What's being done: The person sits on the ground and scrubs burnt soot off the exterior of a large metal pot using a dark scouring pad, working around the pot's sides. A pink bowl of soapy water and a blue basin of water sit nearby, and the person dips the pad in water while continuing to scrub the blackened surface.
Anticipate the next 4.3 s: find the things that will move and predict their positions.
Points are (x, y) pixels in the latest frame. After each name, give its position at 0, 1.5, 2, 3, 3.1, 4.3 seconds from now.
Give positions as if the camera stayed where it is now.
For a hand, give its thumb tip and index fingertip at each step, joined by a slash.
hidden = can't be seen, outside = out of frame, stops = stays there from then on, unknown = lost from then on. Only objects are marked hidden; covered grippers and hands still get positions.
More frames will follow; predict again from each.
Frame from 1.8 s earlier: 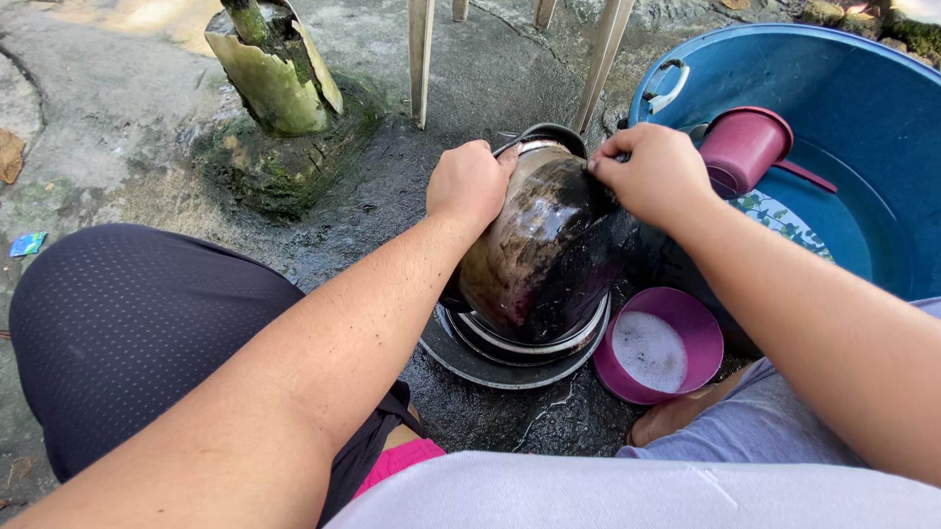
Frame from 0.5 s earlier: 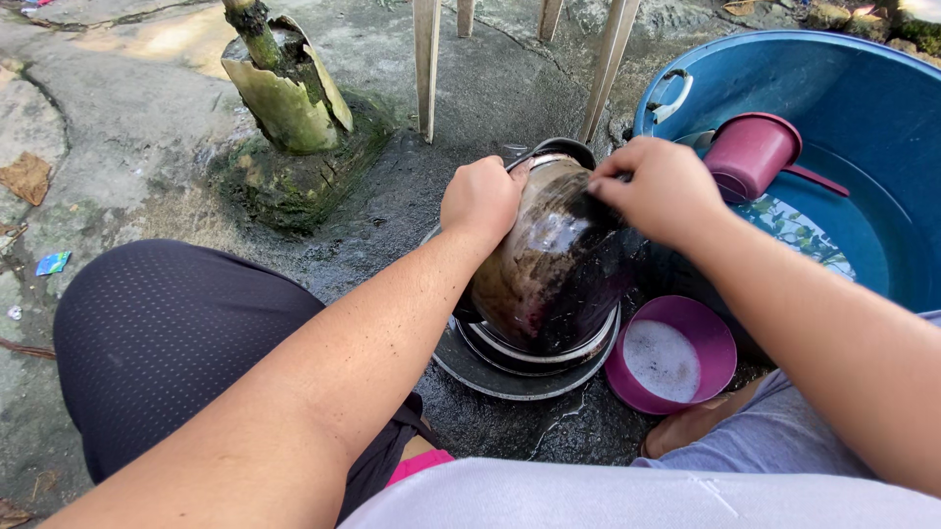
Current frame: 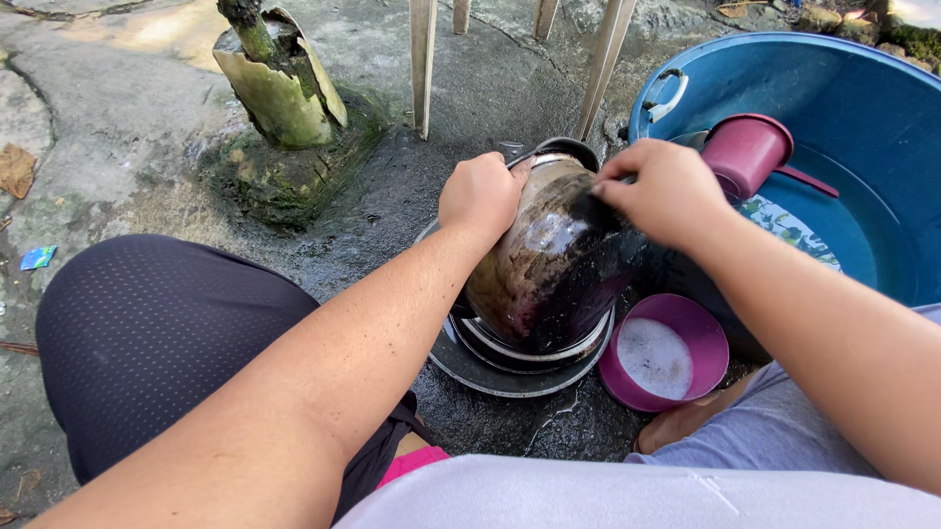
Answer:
dark scouring pad: (617, 182) (589, 202) (602, 191) (588, 208) (590, 204) (625, 168)
left hand: (529, 162)/(505, 184) (512, 158)/(489, 182) (518, 161)/(494, 182) (512, 157)/(487, 181) stops
right hand: (601, 191)/(605, 184) (577, 198)/(581, 192) (585, 192)/(589, 185) (579, 202)/(583, 196) (580, 196)/(584, 190) (606, 174)/(614, 177)

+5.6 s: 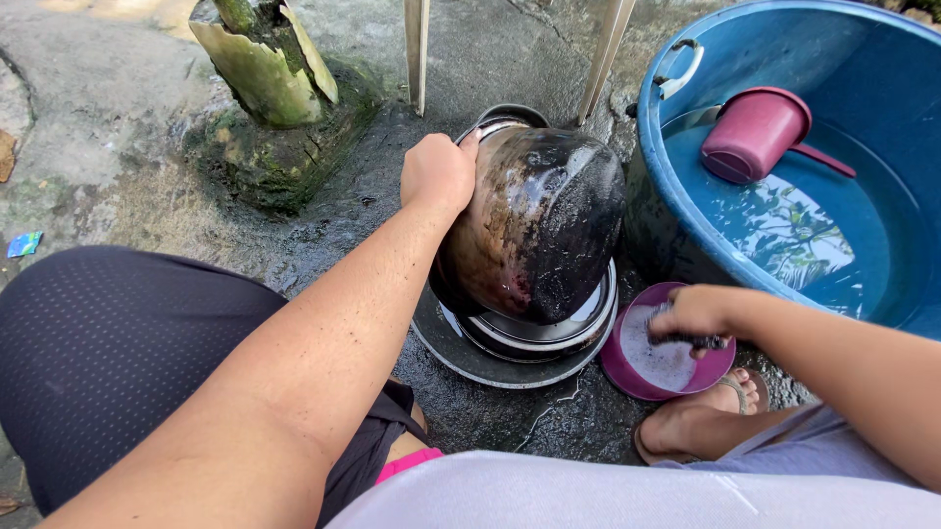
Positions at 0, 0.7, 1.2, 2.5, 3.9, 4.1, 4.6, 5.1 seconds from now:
soot-blackened metal pot: (532, 220) (541, 231) (538, 224) (533, 230) (536, 232) (543, 232) stops
dark scouring pad: (685, 335) (645, 365) (657, 355) (575, 181) (573, 194) (593, 157) (580, 176) (598, 159)
left hand: (478, 133)/(454, 161) (495, 139)/(470, 171) (496, 131)/(470, 159) (506, 131)/(482, 158) (510, 134)/(488, 160) (514, 135)/(492, 158) stops
right hand: (649, 331)/(664, 321) (640, 360)/(650, 355) (649, 341)/(642, 339) (585, 179)/(578, 156) (563, 199)/(555, 174) (580, 172)/(575, 150) stops

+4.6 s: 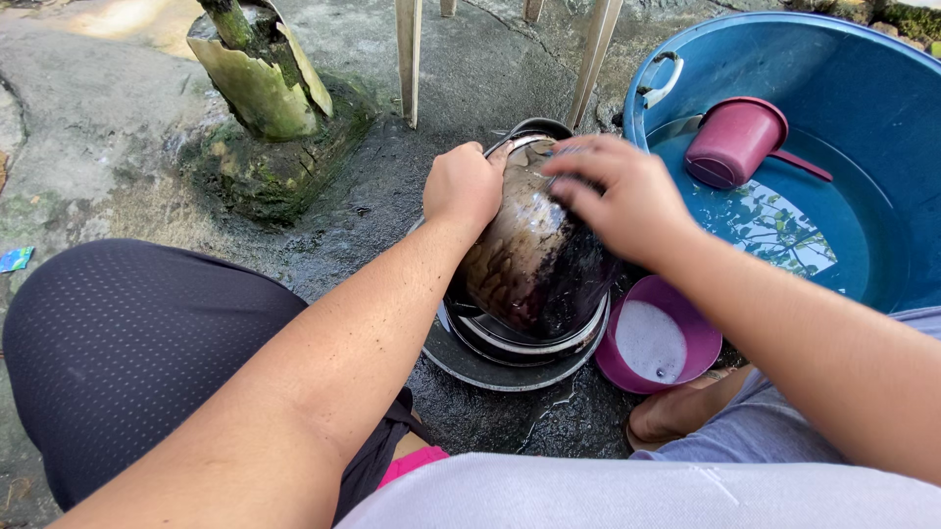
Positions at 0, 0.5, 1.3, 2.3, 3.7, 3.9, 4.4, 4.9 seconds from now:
dark scouring pad: (570, 182) (587, 165) (574, 187) (568, 181) (576, 177) (557, 206) (595, 162) (551, 190)
right hand: (568, 182)/(557, 162) (573, 180)/(563, 162) (576, 186)/(568, 169) (571, 189)/(557, 174) (568, 190)/(556, 170) (559, 200)/(546, 179) (574, 176)/(565, 156) (558, 200)/(546, 185)

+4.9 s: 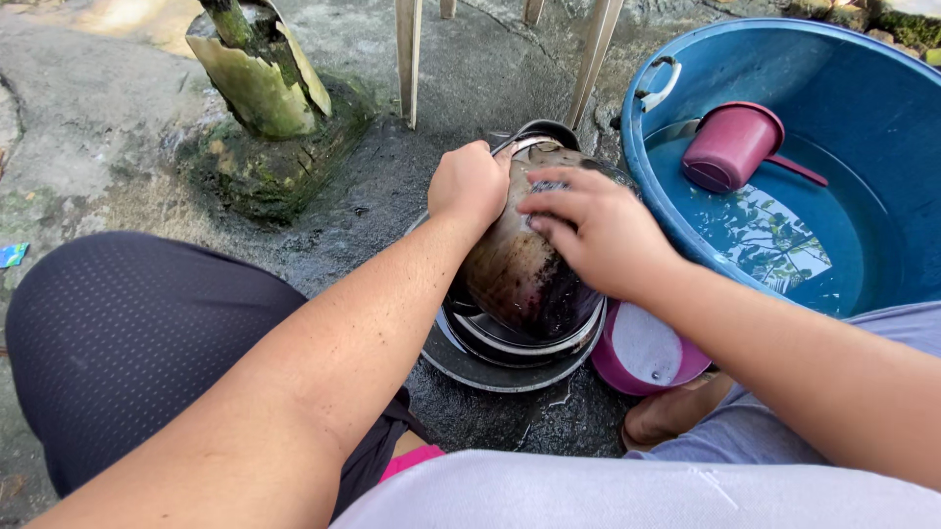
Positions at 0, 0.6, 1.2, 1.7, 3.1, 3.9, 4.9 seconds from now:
soot-blackened metal pot: (529, 244) (535, 243) (534, 241) (535, 243) (539, 245) (541, 239) (548, 237)
dark scouring pad: (548, 193) (570, 172) (578, 172) (557, 179) (597, 167) (595, 155) (618, 146)
left hand: (511, 149)/(490, 168) (517, 149)/(497, 166) (509, 150)/(492, 171) (518, 151)/(498, 168) (520, 150)/(498, 168) (533, 148)/(511, 168) (532, 145)/(511, 168)
right hand: (556, 202)/(544, 187) (563, 184)/(555, 165) (558, 191)/(548, 175) (561, 194)/(549, 177) (582, 182)/(571, 162) (569, 181)/(572, 151) (592, 169)/(604, 147)

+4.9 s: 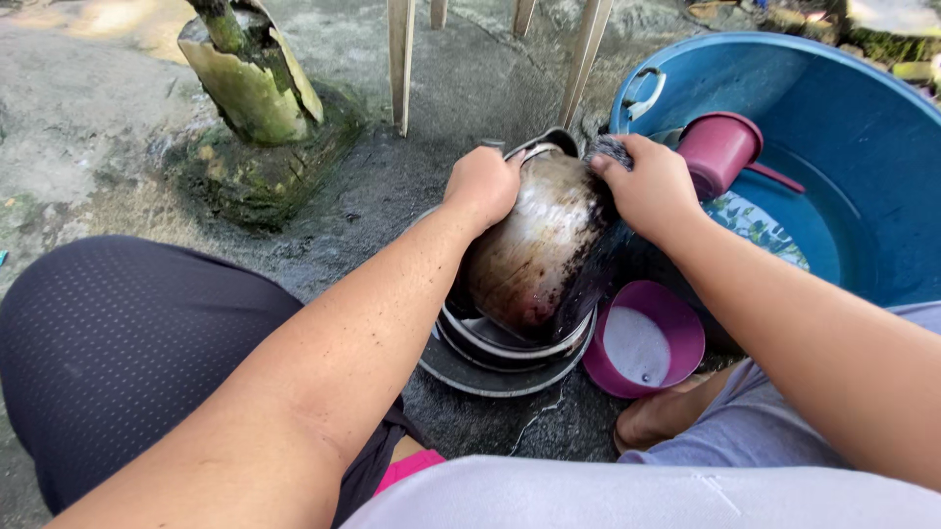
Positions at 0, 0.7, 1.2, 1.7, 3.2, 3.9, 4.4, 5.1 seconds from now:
soot-blackened metal pot: (540, 241) (542, 239) (527, 239) (519, 235) (528, 248) (535, 242) (527, 253) (521, 248)
dark scouring pad: (607, 151) (609, 162) (575, 206) (577, 175) (585, 188) (618, 162) (580, 196) (554, 193)
left hand: (524, 151)/(502, 173) (521, 153)/(504, 173) (499, 151)/(485, 180) (479, 145)/(463, 173) (504, 155)/(485, 180) (505, 150)/(481, 156) (538, 156)/(499, 174) (514, 146)/(487, 162)
right hand: (583, 174)/(593, 153) (588, 184)/(593, 154) (579, 198)/(577, 164) (572, 197)/(571, 164) (586, 181)/(585, 160) (598, 166)/(609, 169) (558, 188)/(571, 179) (537, 199)/(553, 184)

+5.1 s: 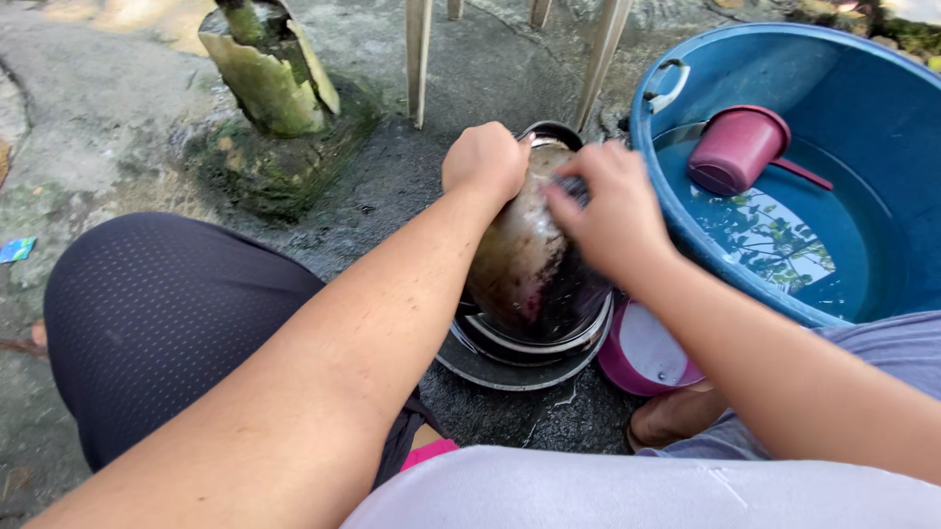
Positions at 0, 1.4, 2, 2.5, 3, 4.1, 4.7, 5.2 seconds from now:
soot-blackened metal pot: (535, 244) (553, 237) (561, 244) (564, 248) (572, 246) (554, 247) stops
dark scouring pad: (570, 190) (599, 177) (636, 189) (595, 195) (635, 185) (586, 198) (609, 182) (590, 183)
left hand: (530, 140)/(502, 157) (542, 141)/(519, 160) (552, 145)/(529, 163) (565, 150)/(541, 164) (564, 149)/(533, 166) (555, 153)/(526, 174) (553, 152)/(522, 171) (550, 151)/(522, 164)
right hand: (553, 195)/(570, 180) (604, 129)/(620, 157) (618, 137)/(630, 162) (600, 144)/(613, 157) (621, 146)/(634, 168) (587, 143)/(608, 157) (591, 147)/(609, 162) (585, 140)/(603, 155)

